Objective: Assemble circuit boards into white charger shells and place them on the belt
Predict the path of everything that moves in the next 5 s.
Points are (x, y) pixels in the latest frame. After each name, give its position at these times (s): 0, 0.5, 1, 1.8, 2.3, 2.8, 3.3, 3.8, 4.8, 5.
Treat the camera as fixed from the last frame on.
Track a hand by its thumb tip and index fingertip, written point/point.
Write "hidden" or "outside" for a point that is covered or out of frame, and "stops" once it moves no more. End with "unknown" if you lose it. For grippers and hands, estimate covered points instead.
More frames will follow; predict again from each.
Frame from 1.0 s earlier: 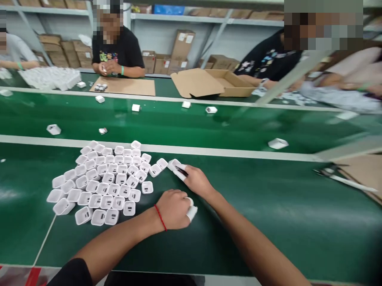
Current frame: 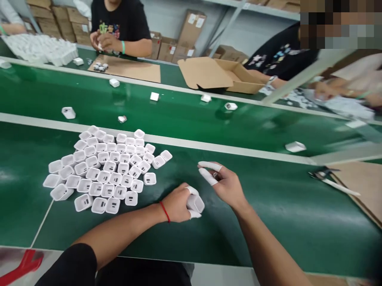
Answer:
black tweezers: (217, 175) (144, 121) (148, 115) (239, 181) (244, 207) (238, 210) (233, 210) (219, 194) (217, 193) (215, 192)
white charger shell: (196, 203) (195, 201) (195, 199) (198, 192) (193, 183) (190, 185) (191, 186) (196, 185) (204, 186) (203, 186)
small circuit board with white cap: (122, 118) (122, 118) (137, 113) (254, 172) (235, 187) (225, 184) (221, 184) (212, 183) (218, 184) (217, 183)
left hand: (198, 215)/(197, 196) (196, 216)/(197, 199) (197, 213)/(197, 197) (206, 203)/(199, 183) (198, 191)/(195, 176) (193, 190)/(196, 179) (190, 189)/(196, 178) (194, 188)/(197, 178) (203, 191)/(209, 179) (203, 191)/(208, 178)
right hand: (199, 169)/(197, 164) (142, 124)/(140, 118) (142, 119)/(142, 118) (242, 168)/(222, 160) (213, 196)/(222, 184) (210, 196)/(220, 182) (206, 195)/(214, 183) (201, 190)/(200, 175) (199, 188)/(196, 177) (198, 187)/(195, 177)

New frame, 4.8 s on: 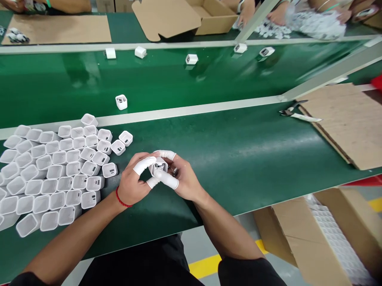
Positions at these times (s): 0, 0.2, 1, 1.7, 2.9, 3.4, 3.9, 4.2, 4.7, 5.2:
black tweezers: (174, 170) (172, 169) (174, 171) (172, 165) (189, 170) (185, 177) (171, 189) (184, 190) (170, 192) (189, 178)
white charger shell: (158, 167) (158, 167) (159, 168) (157, 166) (152, 159) (148, 155) (151, 155) (150, 154) (153, 157) (152, 159)
small circuit board with white cap: (159, 166) (159, 166) (159, 167) (158, 165) (152, 159) (147, 155) (149, 158) (148, 156) (152, 159) (152, 159)
left hand: (160, 172)/(159, 159) (160, 172)/(159, 158) (163, 171)/(161, 159) (162, 171)/(157, 157) (150, 159)/(152, 147) (147, 159)/(148, 146) (147, 162)/(149, 148) (148, 161)/(149, 147) (150, 165)/(153, 152) (153, 159)/(151, 148)
right hand: (153, 171)/(153, 157) (153, 169)/(153, 157) (155, 169)/(154, 158) (155, 163)/(154, 155) (171, 165)/(169, 159) (167, 169)/(164, 164) (164, 178)/(157, 173) (170, 178)/(166, 169) (163, 180)/(157, 178) (171, 171)/(168, 165)

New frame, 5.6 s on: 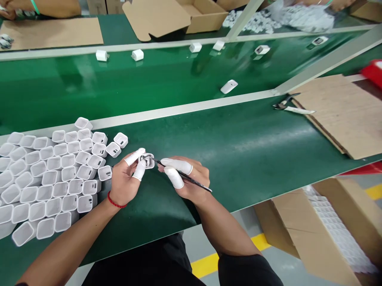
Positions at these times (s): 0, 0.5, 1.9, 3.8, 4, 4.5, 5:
black tweezers: (184, 176) (186, 176) (189, 157) (145, 99) (143, 100) (181, 115) (152, 150)
white charger shell: (147, 161) (147, 161) (139, 159) (95, 97) (103, 96) (159, 74) (159, 74)
left hand: (146, 161)/(146, 150) (146, 161)/(146, 149) (132, 147)/(142, 155) (163, 208)/(163, 202) (164, 210)/(163, 205) (161, 194)/(170, 194) (150, 167)/(142, 150)
right hand: (166, 168)/(163, 165) (169, 166)/(165, 164) (186, 150)/(175, 146) (138, 104)/(142, 97) (138, 103)/(143, 94) (174, 117)/(175, 119) (159, 123)/(145, 139)

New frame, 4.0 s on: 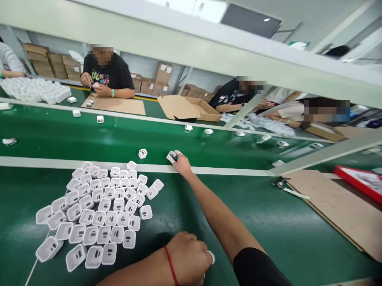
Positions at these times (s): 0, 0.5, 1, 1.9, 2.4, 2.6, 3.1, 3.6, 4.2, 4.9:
black tweezers: (175, 156) (206, 177) (189, 201) (188, 203) (193, 198) (194, 198) (194, 198) (193, 198) (194, 198) (201, 196)
white charger shell: (171, 157) (257, 168) stops
left hand: (201, 270)/(200, 263) (197, 250)/(203, 253) (187, 216)/(176, 198) (182, 205)/(175, 205) (180, 203)/(176, 203) (180, 203)/(176, 204) (182, 205)/(178, 206) (184, 206)/(180, 207) (183, 207)/(181, 208) (161, 209)/(161, 205)
right hand: (171, 157)/(175, 152) (201, 176)/(200, 178) (199, 182)/(181, 189) (200, 192)/(189, 199) (200, 194)/(191, 195) (200, 192)/(192, 194) (200, 192)/(191, 194) (200, 193)/(191, 194) (201, 192)/(192, 194) (216, 183)/(200, 191)

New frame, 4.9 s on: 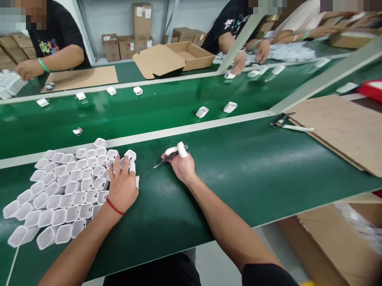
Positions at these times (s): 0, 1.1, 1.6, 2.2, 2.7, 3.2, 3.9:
black tweezers: (170, 157) (166, 167) (139, 138) (124, 124) (161, 159) (183, 167) (177, 179)
white charger shell: (130, 156) (157, 181) (163, 188) (161, 186) (158, 183) (153, 175) (148, 177)
small circuit board with white cap: (78, 131) (78, 131) (78, 131) (98, 126) (99, 155) (152, 168) (140, 173)
left hand: (132, 179)/(133, 176) (153, 190)/(157, 188) (162, 200)/(167, 185) (163, 199)/(162, 191) (156, 189)/(160, 175) (155, 182)/(152, 165) (153, 181)/(151, 169)
right hand: (183, 139)/(170, 153) (165, 147)/(162, 159) (132, 141)/(130, 137) (120, 129)/(121, 128) (153, 141)/(148, 149) (170, 166)/(170, 153) (160, 182)/(162, 167)

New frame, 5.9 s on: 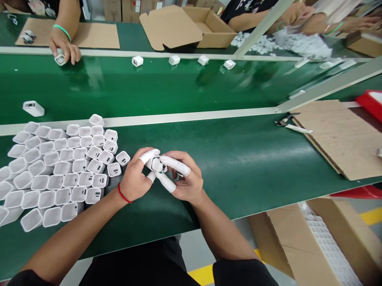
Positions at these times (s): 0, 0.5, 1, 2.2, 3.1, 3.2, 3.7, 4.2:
black tweezers: (175, 173) (175, 173) (175, 173) (165, 157) (170, 156) (176, 156) (188, 156) (184, 164)
small circuit board with white cap: (158, 165) (158, 165) (156, 165) (158, 165) (161, 163) (155, 156) (153, 158) (151, 156)
left hand: (151, 169)/(161, 152) (151, 169)/(160, 152) (151, 170)/(159, 153) (161, 170)/(163, 154) (163, 169)/(163, 153) (161, 165)/(157, 148) (155, 155)/(155, 144) (154, 153)/(152, 144)
right hand: (161, 172)/(163, 160) (161, 171)/(164, 159) (154, 177)/(159, 158) (154, 165)/(157, 164) (157, 165)/(157, 157) (162, 158)/(163, 147) (204, 144)/(182, 152) (178, 161)/(173, 158)

